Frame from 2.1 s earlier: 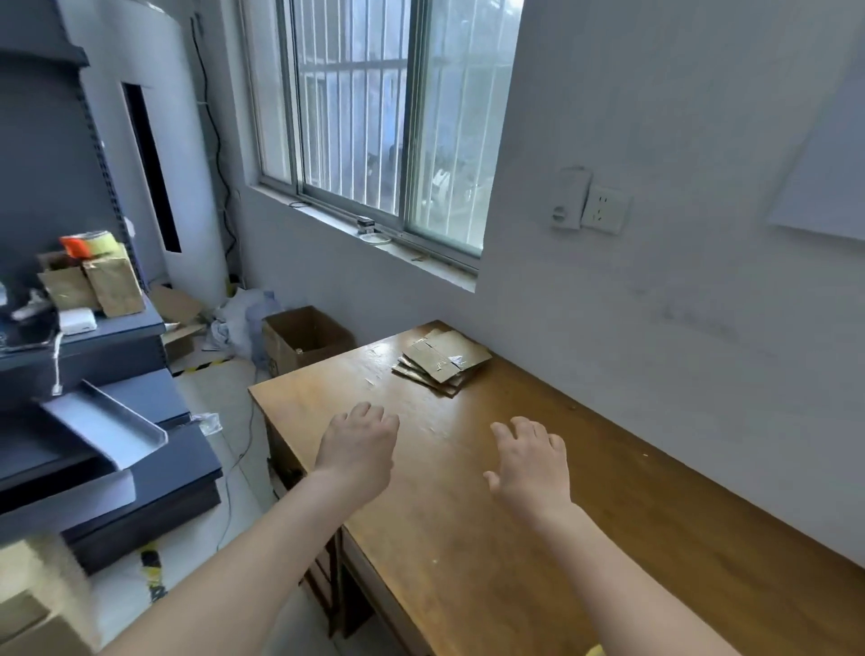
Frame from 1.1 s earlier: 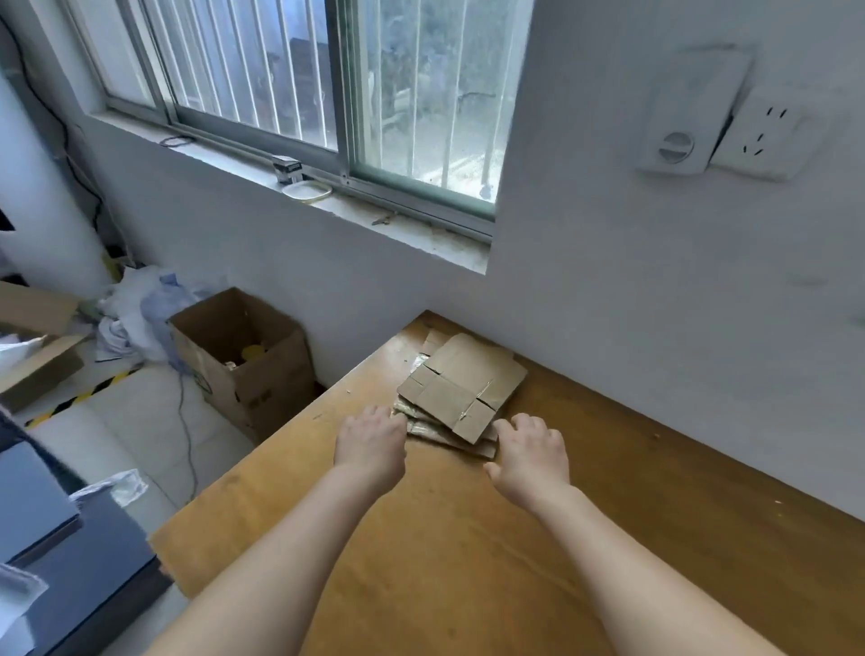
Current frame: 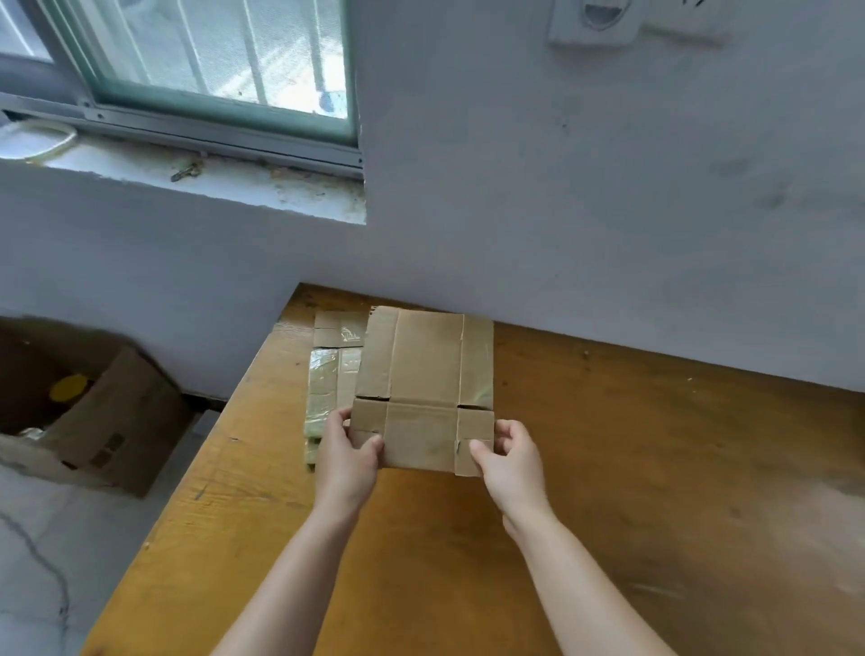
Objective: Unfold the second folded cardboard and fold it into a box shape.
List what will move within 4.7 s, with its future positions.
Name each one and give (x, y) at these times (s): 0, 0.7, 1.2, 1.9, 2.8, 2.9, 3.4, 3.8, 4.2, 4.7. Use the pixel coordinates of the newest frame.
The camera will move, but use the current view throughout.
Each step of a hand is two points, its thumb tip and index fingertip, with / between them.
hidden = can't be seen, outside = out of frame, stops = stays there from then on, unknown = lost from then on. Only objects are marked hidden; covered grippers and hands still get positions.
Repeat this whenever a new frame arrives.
small brown cardboard box: (424, 390) (715, 578) outside outside outside outside outside outside outside outside
left hand: (376, 436)/(359, 407) (646, 654)/(616, 602) outside outside outside outside outside outside outside outside
right hand: (474, 440)/(490, 422) (831, 648)/(829, 639) outside outside outside outside outside outside outside outside

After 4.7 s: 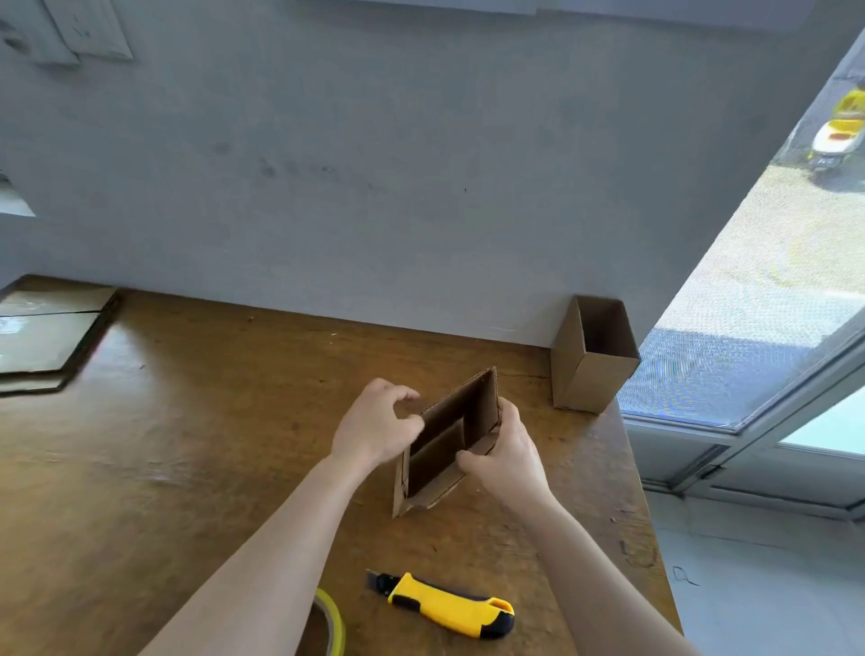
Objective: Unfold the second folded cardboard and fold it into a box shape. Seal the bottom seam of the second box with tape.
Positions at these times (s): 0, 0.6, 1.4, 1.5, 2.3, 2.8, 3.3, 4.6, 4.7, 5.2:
small brown cardboard box: (446, 444) (450, 440) (422, 436) (421, 441) (420, 452) (418, 454) (410, 458) (411, 483) stops
yellow tape roll: (323, 626) (323, 626) (323, 626) (323, 626) (323, 626) (323, 626) (323, 626) (402, 446) (409, 444) (433, 429)
left hand: (417, 411)/(420, 390) (422, 395)/(430, 379) (385, 378)/(390, 370) (375, 368)/(381, 372) (381, 423)/(380, 406) (387, 431)/(397, 430) (337, 504)/(357, 464) (411, 424)/(423, 415) (411, 426)/(420, 424) (379, 411)/(405, 396)
right hand: (455, 452)/(493, 393) (466, 441)/(493, 397) (420, 461)/(442, 442) (417, 470)/(440, 441) (439, 443)/(449, 423) (438, 440)/(455, 418) (416, 446)/(417, 421) (416, 448)/(405, 398) (410, 449)/(412, 407) (423, 417)/(431, 396)

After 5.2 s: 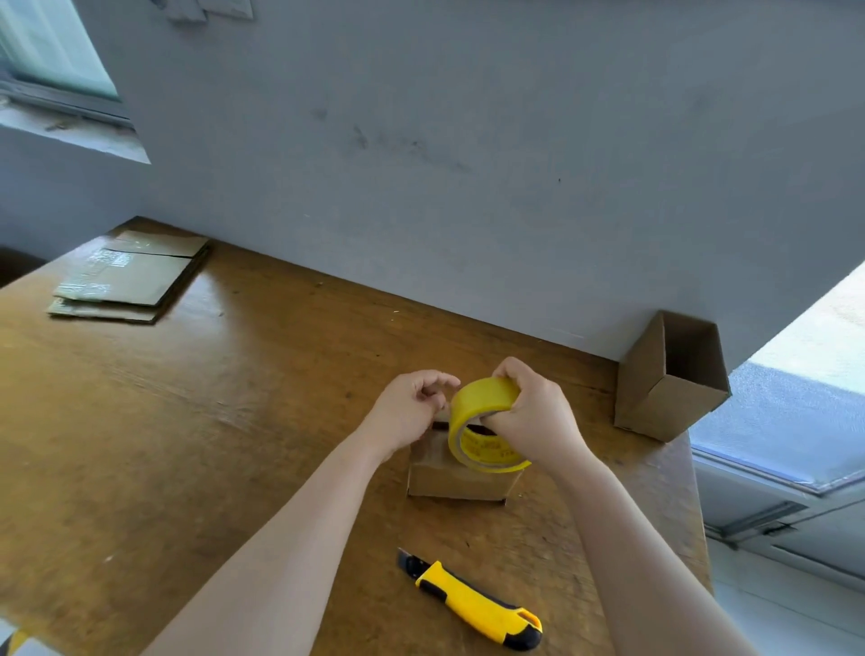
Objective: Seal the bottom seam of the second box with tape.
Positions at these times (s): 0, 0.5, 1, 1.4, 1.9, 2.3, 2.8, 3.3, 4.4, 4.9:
small brown cardboard box: (453, 471) (451, 477) (448, 483) (449, 481) (449, 488) stops
yellow tape roll: (489, 426) (488, 419) (464, 422) (466, 431) (463, 427) (460, 428) (461, 429) (474, 429) (521, 454) (500, 454)
left hand: (434, 397)/(463, 387) (436, 414)/(438, 424) (425, 418)/(426, 430) (425, 422)/(421, 421) (419, 389)/(430, 413) (428, 389)/(432, 406) (407, 400)/(412, 421) (418, 412)/(428, 428) (431, 422)/(433, 437) (415, 439)/(420, 459)
right hand: (479, 412)/(492, 392) (488, 397)/(469, 367) (441, 409)/(466, 435) (440, 421)/(460, 435) (441, 406)/(461, 424) (438, 408)/(459, 425) (431, 384)/(465, 411) (456, 379)/(488, 409) (474, 405)/(508, 427) (446, 410)/(478, 424)

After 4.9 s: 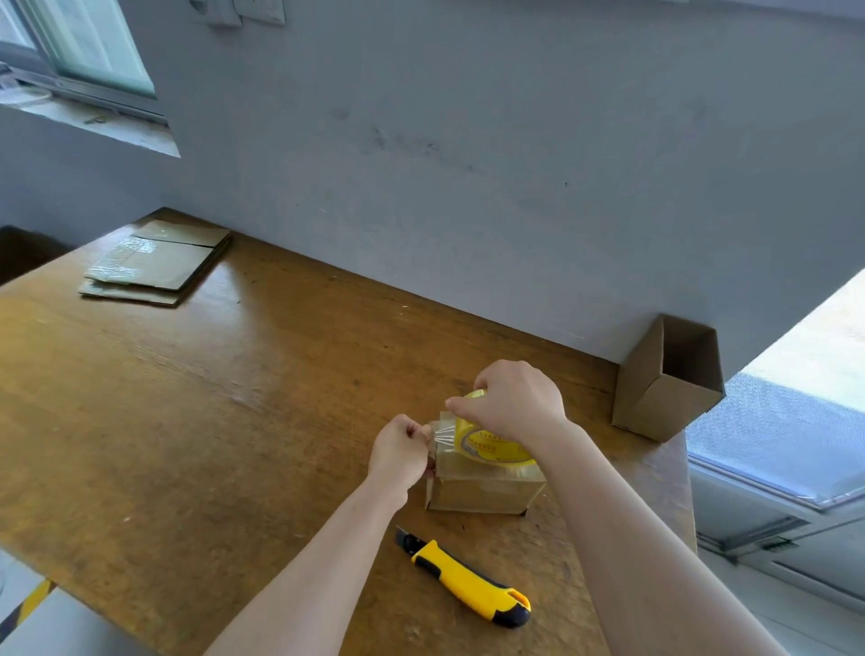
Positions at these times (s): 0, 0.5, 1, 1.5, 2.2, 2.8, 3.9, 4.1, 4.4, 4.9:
small brown cardboard box: (482, 477) (484, 473) (486, 477) (492, 474) (497, 467) (508, 458) (487, 447) (463, 431) (449, 415) (449, 406)
yellow tape roll: (496, 431) (494, 431) (493, 434) (494, 430) (554, 433) (600, 459) (532, 489) (496, 490) (475, 480) (469, 494)
left hand: (418, 421)/(422, 439) (426, 430)/(430, 448) (424, 425)/(437, 434) (442, 416)/(456, 404) (447, 416)/(457, 406) (452, 416)/(458, 405) (484, 406)/(461, 372) (456, 401)/(446, 367) (438, 394)/(434, 366) (475, 426)/(446, 368)
right hand: (449, 392)/(478, 407) (442, 390)/(473, 397) (446, 393)/(477, 411) (450, 387)/(475, 405) (527, 400)/(559, 423) (557, 415)/(609, 440) (531, 437)/(546, 472) (494, 456)/(502, 479) (470, 442)/(470, 458) (465, 442)/(467, 457)

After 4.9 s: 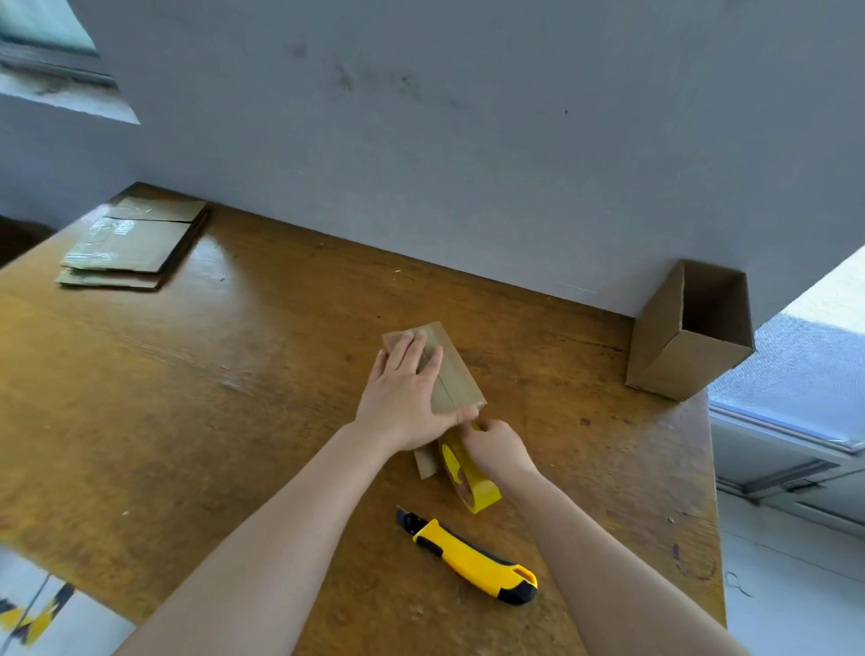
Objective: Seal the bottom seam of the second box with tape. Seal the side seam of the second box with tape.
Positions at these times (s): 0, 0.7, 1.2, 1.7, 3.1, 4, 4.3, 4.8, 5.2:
small brown cardboard box: (438, 385) (400, 384) (400, 387) (393, 363) (393, 363) (393, 363) (393, 363) (387, 355) (368, 367)
yellow tape roll: (469, 471) (433, 472) (437, 478) (433, 461) (414, 450) (400, 462) (390, 465) (384, 463) (384, 502)
yellow and black utility knife: (470, 559) (470, 559) (470, 559) (470, 559) (468, 432) (464, 415) (489, 475) (458, 501) (458, 501)
left hand: (470, 403)/(438, 339) (418, 421)/(420, 354) (417, 417)/(421, 355) (368, 400)/(363, 375) (410, 415)/(406, 410) (408, 416)/(396, 413) (405, 423)/(393, 414) (386, 404)/(394, 414) (393, 437)/(394, 439)
right hand: (463, 418)/(467, 432) (410, 436)/(417, 450) (414, 426)/(418, 449) (405, 448)/(423, 433) (458, 430)/(467, 424) (434, 405)/(454, 413) (450, 461)/(481, 470) (391, 403)/(405, 352) (390, 409)/(392, 362)

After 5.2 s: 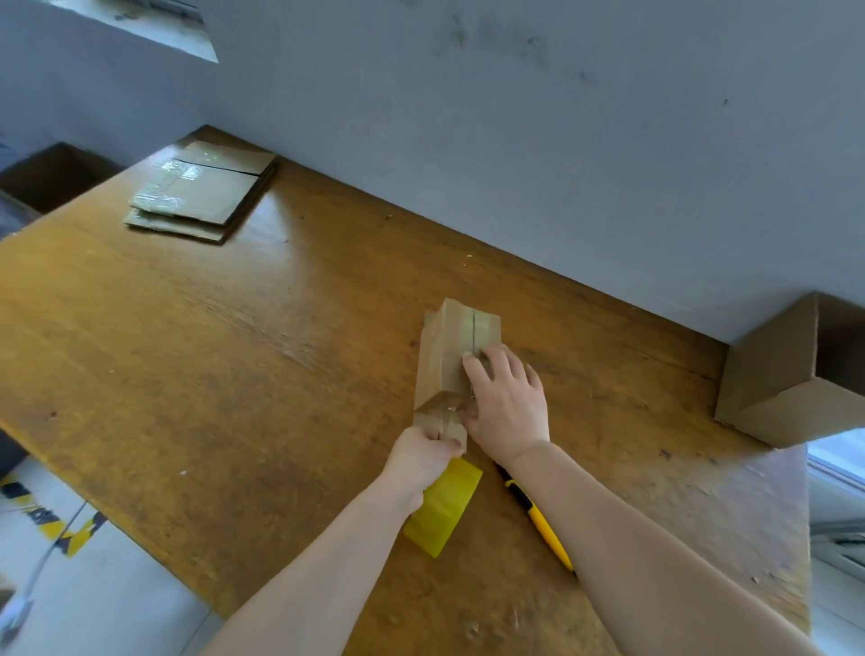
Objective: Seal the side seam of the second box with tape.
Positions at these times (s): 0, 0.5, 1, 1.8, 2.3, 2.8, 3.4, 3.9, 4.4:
small brown cardboard box: (456, 367) (431, 362) (428, 365) (425, 368) (408, 381) (408, 381) (408, 381) (408, 381) (408, 350)
yellow tape roll: (443, 505) (427, 494) (414, 497) (395, 454) (403, 423) (406, 416) (429, 357) (469, 345) (465, 370)
left hand: (458, 438)/(457, 439) (434, 438)/(439, 440) (424, 440)/(430, 441) (408, 394)/(409, 399) (404, 360)/(410, 370) (412, 355)/(420, 356) (386, 313)/(385, 331) (374, 319)/(381, 336) (387, 348)/(391, 358)
right hand: (458, 408)/(466, 357) (438, 400)/(431, 346) (431, 417)/(435, 362) (460, 408)/(434, 345) (427, 349)/(419, 365) (421, 345)/(429, 362) (399, 375)/(419, 385) (434, 308)/(472, 315) (434, 337)/(474, 352)

